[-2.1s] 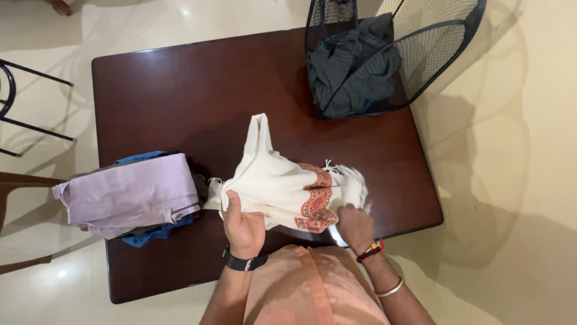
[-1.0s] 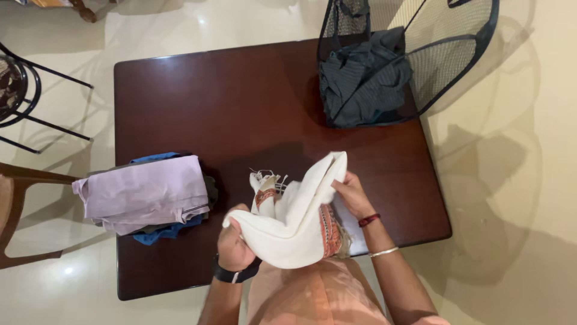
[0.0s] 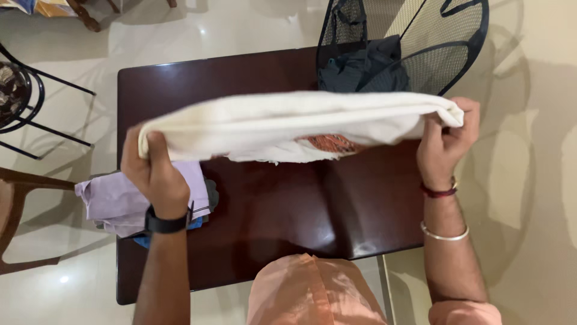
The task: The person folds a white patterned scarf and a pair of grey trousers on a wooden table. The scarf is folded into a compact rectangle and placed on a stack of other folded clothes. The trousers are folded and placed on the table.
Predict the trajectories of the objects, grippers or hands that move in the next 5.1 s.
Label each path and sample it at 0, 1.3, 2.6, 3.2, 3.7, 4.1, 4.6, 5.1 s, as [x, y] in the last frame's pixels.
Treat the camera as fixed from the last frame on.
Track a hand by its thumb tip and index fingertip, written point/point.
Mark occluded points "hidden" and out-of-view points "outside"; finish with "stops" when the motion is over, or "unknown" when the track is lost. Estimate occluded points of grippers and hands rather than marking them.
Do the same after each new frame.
white fringed scarf with orange patterned band: [298, 125] [273, 207] [268, 219] [315, 210] [306, 133] [292, 179] [289, 196] [290, 201]
left hand: [153, 132]/[164, 129] [236, 203]/[235, 190] [224, 215]/[219, 206] [245, 215]/[254, 202] [182, 131]/[184, 121] [257, 244]/[249, 207] [247, 268]/[246, 260] [238, 284]/[240, 249]
right hand: [426, 108]/[436, 103] [315, 218]/[330, 201] [346, 202]/[347, 193] [375, 175]/[370, 168] [430, 108]/[432, 99] [381, 201]/[378, 193] [361, 233]/[357, 228] [356, 251]/[354, 236]

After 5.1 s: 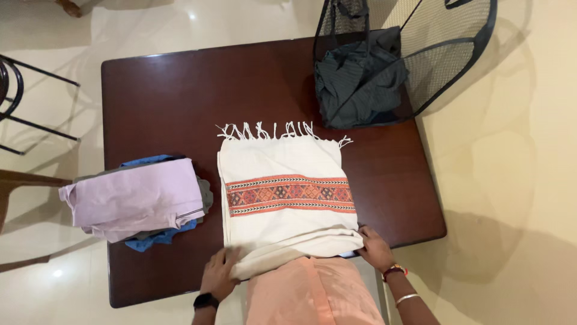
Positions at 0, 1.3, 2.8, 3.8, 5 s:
white fringed scarf with orange patterned band: [288, 199] [322, 220] [305, 190] [293, 207] [304, 213]
left hand: [237, 285]/[239, 249] [225, 224]/[222, 203] [319, 223]/[303, 193] [250, 208]/[265, 188] [316, 247]/[285, 187]
right hand: [356, 249]/[355, 234] [436, 181]/[434, 170] [312, 225]/[306, 206] [333, 202]/[321, 194] [314, 220]/[316, 202]

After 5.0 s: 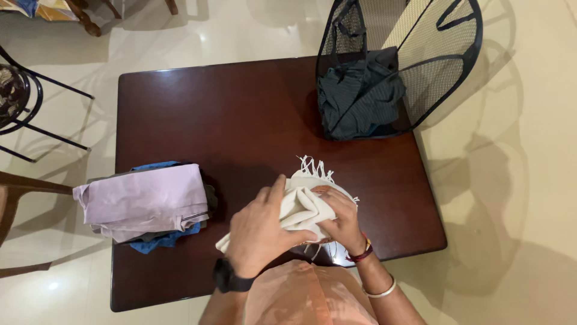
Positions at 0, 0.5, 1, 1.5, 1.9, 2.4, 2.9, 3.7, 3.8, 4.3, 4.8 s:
white fringed scarf with orange patterned band: [302, 206] [307, 205] [296, 207] [302, 206] [302, 209] [312, 195] [301, 186] [290, 196] [291, 198] [290, 211] [287, 208]
left hand: [312, 234]/[285, 180] [299, 207]/[298, 197] [283, 204]/[283, 196] [298, 216]/[301, 207] [305, 228]/[305, 218] [266, 197]/[266, 181] [270, 221]/[271, 214] [284, 253]/[283, 237] [284, 244]/[284, 236] [272, 224]/[273, 219] [274, 224]/[267, 210]
right hand: [312, 215]/[313, 198] [307, 224]/[316, 189] [324, 210]/[326, 196] [316, 215]/[315, 196] [307, 235]/[309, 202] [335, 188]/[334, 179] [340, 207]/[345, 190] [323, 221]/[324, 211] [324, 218]/[324, 208] [315, 224]/[312, 220] [318, 212]/[313, 210]

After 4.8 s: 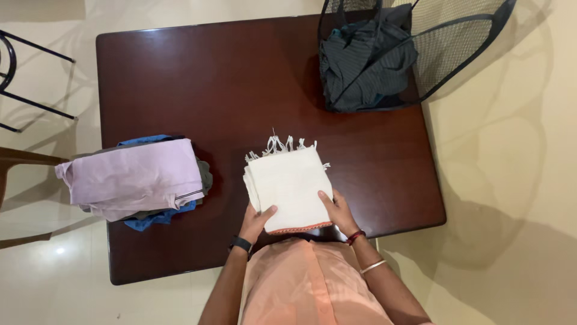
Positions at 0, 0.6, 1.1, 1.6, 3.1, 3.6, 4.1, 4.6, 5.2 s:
white fringed scarf with orange patterned band: [288, 190] [290, 189] [289, 185] [289, 185] [288, 202] [285, 201] [287, 203] [283, 191] [277, 192]
stack of folded clothes with lilac top: [135, 178] [135, 178] [135, 178] [135, 178] [135, 178] [135, 178] [135, 178] [138, 163] [139, 155]
left hand: [275, 208]/[267, 192] [280, 209]/[259, 181] [298, 209]/[295, 185] [301, 233]/[291, 184] [270, 224]/[273, 213] [246, 204]/[247, 187] [266, 217]/[257, 204] [150, 196]/[144, 204] [167, 180]/[156, 185]
right hand: [321, 194]/[316, 191] [313, 200]/[324, 176] [297, 212]/[296, 188] [291, 211]/[296, 179] [313, 234]/[309, 203] [304, 210]/[307, 198] [303, 197]/[302, 190] [299, 189]/[303, 190] [289, 199]/[297, 194]

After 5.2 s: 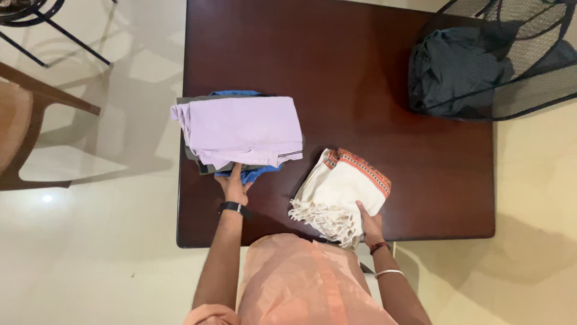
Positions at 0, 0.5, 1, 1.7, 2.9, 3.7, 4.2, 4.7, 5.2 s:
white fringed scarf with orange patterned band: [343, 194] [340, 204] [333, 212] [255, 226] [247, 232] stops
left hand: [241, 161]/[218, 164] [242, 145]/[219, 153] [254, 160]/[230, 160] [236, 231]/[211, 211] [265, 243]/[251, 198] [258, 225]/[247, 198] [332, 254]/[319, 227] [367, 237]/[352, 222] [562, 143]/outside
right hand: [357, 203]/[361, 200] [356, 213]/[361, 210] [348, 217]/[352, 219] [282, 241]/[298, 202] [271, 246]/[260, 201] [328, 230]/[327, 227] [383, 227]/[385, 227] [383, 234]/[385, 233] [388, 239]/[389, 237]

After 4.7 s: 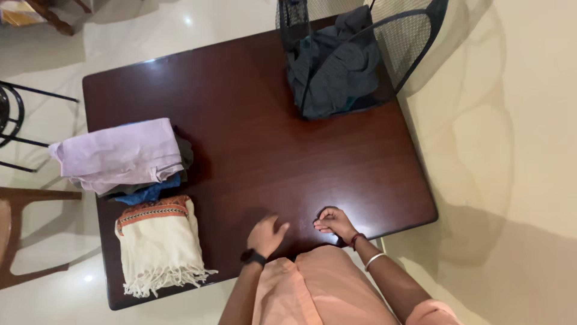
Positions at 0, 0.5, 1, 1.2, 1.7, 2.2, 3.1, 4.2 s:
black mesh laundry basket: [356, 52] [357, 43] [355, 41] [358, 50] [362, 62] [368, 65] [370, 66] [357, 56]
grey trousers: [334, 71] [334, 71] [334, 71] [334, 71] [334, 71] [327, 76] [337, 75] [390, 74]
left hand: [286, 225]/[276, 216] [337, 95]/[343, 53] [335, 124]/[346, 100] [330, 138]/[344, 115] [337, 163]/[348, 138] [336, 166]/[347, 138] [331, 166]/[347, 139] [334, 166]/[340, 135]
right hand: [318, 221]/[321, 220] [324, 225]/[326, 223] [329, 211]/[331, 212] [357, 171]/[354, 173] [341, 83]/[347, 78] [328, 82]/[334, 70] [327, 89]/[337, 82] [457, 36]/[436, 35]

